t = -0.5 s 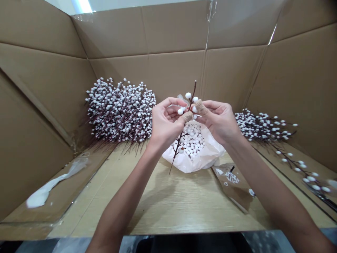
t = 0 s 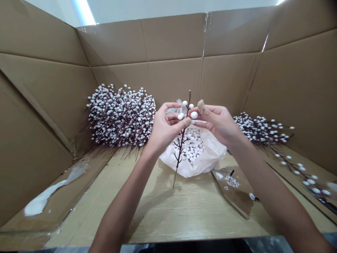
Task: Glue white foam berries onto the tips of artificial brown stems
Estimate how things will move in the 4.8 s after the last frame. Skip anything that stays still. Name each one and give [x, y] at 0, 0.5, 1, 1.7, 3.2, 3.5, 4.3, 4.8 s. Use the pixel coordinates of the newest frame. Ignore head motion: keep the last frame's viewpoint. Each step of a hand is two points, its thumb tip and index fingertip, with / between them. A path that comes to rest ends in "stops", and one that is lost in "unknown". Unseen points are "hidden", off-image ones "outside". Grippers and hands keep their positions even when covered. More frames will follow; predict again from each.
brown stem with white foam berries: [182, 138] [182, 136] [189, 139] [182, 143] [173, 152] [172, 156] stops
left hand: [194, 121]/[183, 109] [189, 118]/[179, 108] [185, 120]/[180, 103] [178, 109]/[171, 102] [184, 118]/[174, 113] [183, 120]/[172, 116] stops
right hand: [200, 106]/[192, 114] [196, 124]/[189, 119] [193, 121]/[190, 119] [189, 126]/[186, 123] [190, 142]/[186, 144] [189, 139]/[187, 140] [194, 146]/[191, 151] [195, 151]/[189, 151]

